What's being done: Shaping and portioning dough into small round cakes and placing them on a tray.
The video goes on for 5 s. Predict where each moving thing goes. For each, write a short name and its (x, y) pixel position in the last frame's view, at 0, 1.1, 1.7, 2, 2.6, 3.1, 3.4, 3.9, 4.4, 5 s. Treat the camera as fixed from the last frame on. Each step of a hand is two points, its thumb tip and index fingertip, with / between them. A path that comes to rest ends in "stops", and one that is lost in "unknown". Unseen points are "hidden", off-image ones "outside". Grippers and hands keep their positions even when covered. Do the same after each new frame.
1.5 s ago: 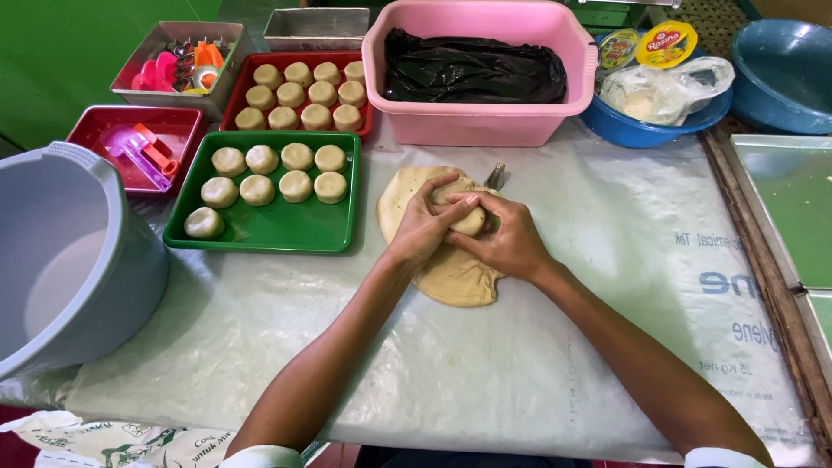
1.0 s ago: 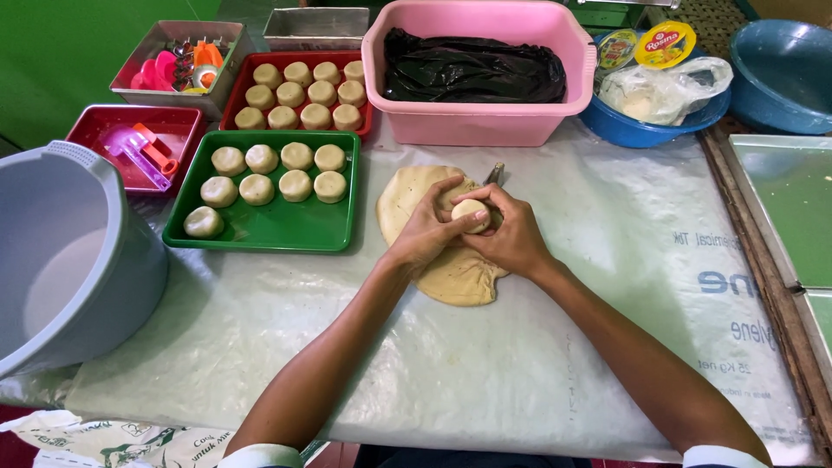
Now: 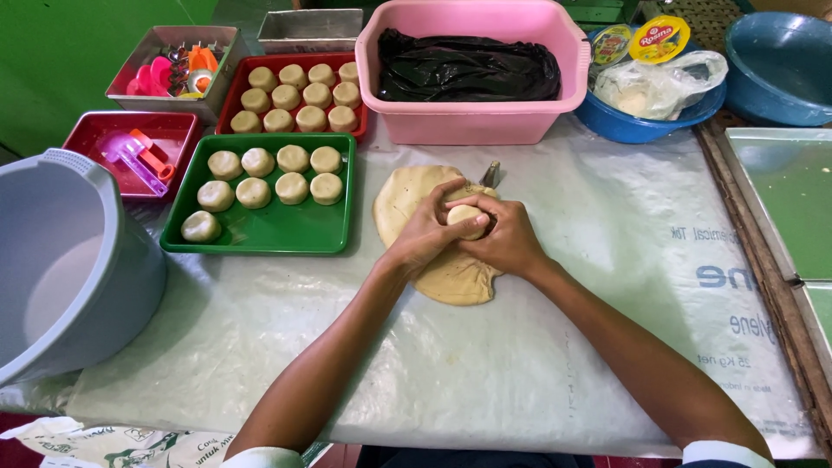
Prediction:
round dough cake: (467, 220) (471, 226) (465, 216) (454, 211) (453, 216) stops
left hand: (481, 224)/(462, 183) (480, 219)/(458, 175) (485, 225)/(466, 177) (494, 225)/(478, 180) (483, 235)/(473, 183) (483, 226)/(462, 179) (485, 235)/(458, 179) (483, 239)/(462, 181) (482, 237)/(461, 179) (462, 196)/(457, 171)
right hand: (457, 238)/(451, 207) (449, 242)/(442, 212) (456, 237)/(448, 207) (447, 240)/(450, 192) (453, 234)/(439, 206) (459, 231)/(445, 194) (471, 223)/(442, 203) (455, 230)/(442, 205) (452, 227)/(443, 210) (439, 235)/(447, 200)

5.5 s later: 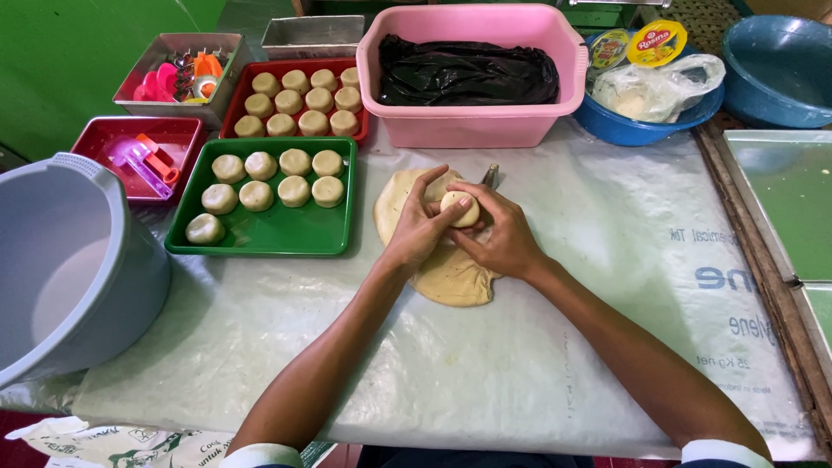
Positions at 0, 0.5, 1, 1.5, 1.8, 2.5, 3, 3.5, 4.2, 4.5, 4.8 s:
round dough cake: (459, 208) (461, 225) (469, 223) (472, 229) (472, 232) (463, 213) (468, 209) (459, 205) stops
left hand: (465, 203)/(441, 169) (473, 208)/(451, 169) (478, 227)/(460, 179) (474, 218)/(458, 182) (479, 224)/(461, 181) (481, 226)/(444, 171) (485, 228)/(454, 185) (476, 221)/(446, 174) (467, 222)/(445, 180) stops
right hand: (446, 232)/(448, 190) (443, 237)/(445, 201) (455, 236)/(459, 210) (446, 238)/(453, 217) (449, 241)/(446, 217) (456, 231)/(451, 196) (467, 218)/(459, 192) (454, 222)/(451, 191) (458, 223)/(446, 197) stops

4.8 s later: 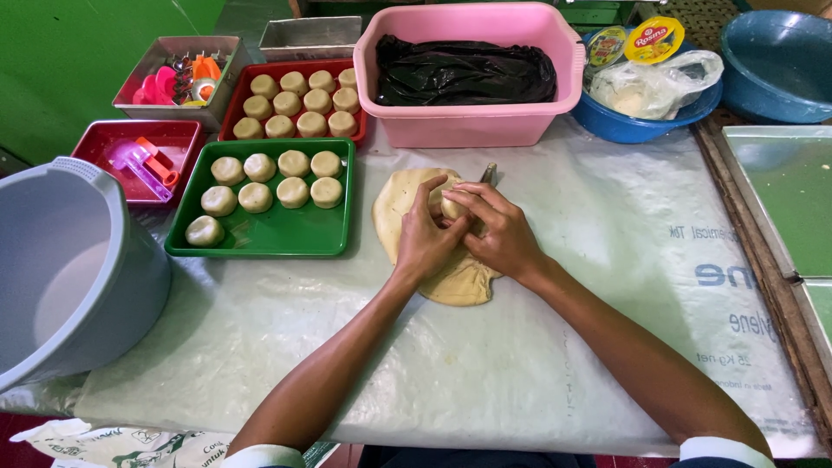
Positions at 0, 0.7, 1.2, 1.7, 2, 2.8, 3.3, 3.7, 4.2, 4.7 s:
round dough cake: (455, 205) (454, 207) (454, 208) (454, 208) (454, 207) (452, 202) (455, 202) (462, 222) (470, 224) (471, 220)
left hand: (468, 220)/(446, 178) (470, 220)/(450, 183) (473, 220)/(454, 185) (472, 220)/(455, 184) (470, 220)/(451, 182) (460, 193)/(459, 192) (464, 196)/(455, 182) (470, 218)/(452, 181) (474, 230)/(454, 178) (481, 233)/(459, 175)
right hand: (456, 223)/(445, 195) (455, 223)/(444, 194) (452, 223)/(444, 197) (456, 223)/(444, 197) (457, 225)/(443, 196) (452, 224)/(454, 180) (449, 222)/(462, 186) (443, 233)/(447, 202) (447, 233)/(446, 208) (450, 237)/(454, 210)

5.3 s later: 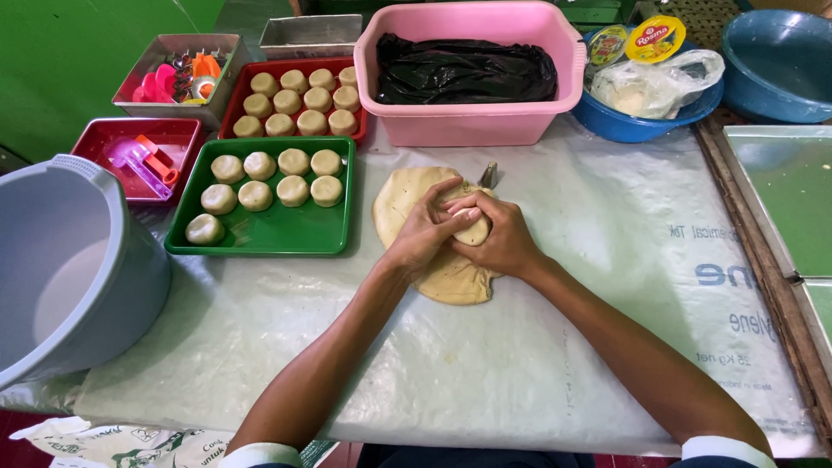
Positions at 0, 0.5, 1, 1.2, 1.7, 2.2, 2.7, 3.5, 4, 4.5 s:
round dough cake: (471, 226) (475, 222) (469, 231) (469, 231) (454, 207) (544, 161) (472, 110) (341, 133) (221, 248) (221, 248)
left hand: (477, 215)/(460, 175) (484, 236)/(465, 180) (484, 228)/(470, 185) (489, 227)/(470, 182) (478, 215)/(435, 168) (520, 196)/(492, 162) (604, 214)/(588, 209) (622, 211)/(612, 166) (551, 195)/(542, 177) (480, 223)/(485, 208)
right hand: (447, 239)/(447, 213) (455, 231)/(453, 214) (453, 239)/(453, 224) (451, 242)/(451, 221) (458, 225)/(451, 190) (542, 167)/(566, 125) (494, 154)/(489, 79) (348, 157)/(346, 118) (523, 167)/(515, 139) (494, 257)/(501, 212)

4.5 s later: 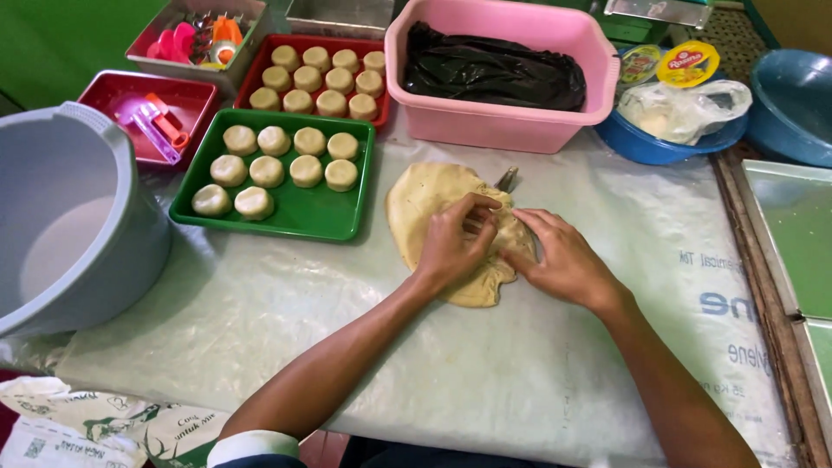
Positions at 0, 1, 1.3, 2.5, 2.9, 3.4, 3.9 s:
torn piece of dough: hidden hidden hidden hidden (543, 258) (555, 278) (547, 224)
left hand: (493, 224)/(498, 209) (494, 241)/(489, 224) (493, 240)/(489, 224) (496, 241)/(493, 227) (496, 241)/(492, 227) (497, 241)/(492, 229) (501, 232)/(496, 208)
right hand: (505, 258)/(513, 214) (506, 274)/(504, 232) (510, 264)/(506, 238) (539, 253)/(518, 261) (543, 264)/(526, 253) (553, 273)/(538, 267) (545, 218)/(549, 197)

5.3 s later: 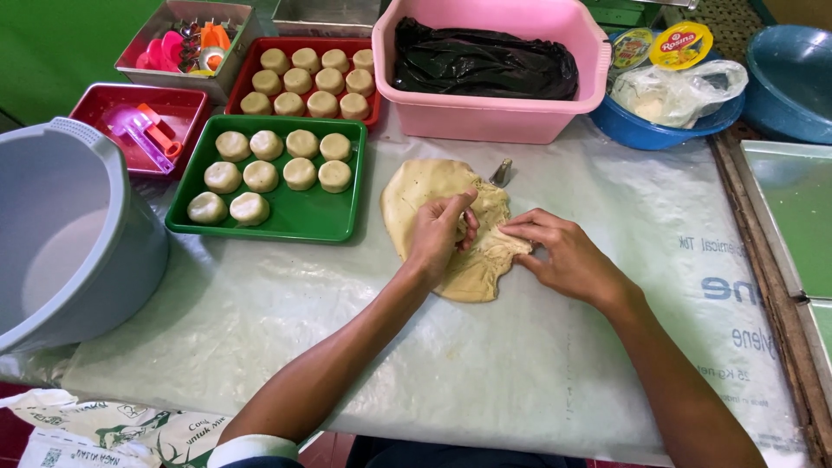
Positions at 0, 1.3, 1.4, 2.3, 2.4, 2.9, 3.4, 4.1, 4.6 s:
torn piece of dough: hidden (463, 219) (469, 219) (480, 228) (482, 229) (469, 214) (457, 212) (441, 210) (446, 213)
small scrap of dough: (514, 242) (532, 230) (517, 230) (491, 226) (493, 226) (479, 209) hidden hidden hidden
left hand: (473, 191)/(475, 223) (489, 205)/(489, 215) (493, 200)/(491, 211) (523, 242)/(524, 222) (519, 240)/(523, 219) (498, 209)/(506, 203) (456, 170)/(463, 227) (473, 192)/(464, 234) (480, 199)/(469, 237)
right hand: (518, 258)/(502, 232) (528, 242)/(517, 204) (516, 244)/(520, 214) (496, 258)/(501, 240) (499, 255)/(504, 238) (533, 226)/(525, 233) (513, 261)/(519, 244) (510, 269)/(514, 251) (514, 281)/(516, 269)

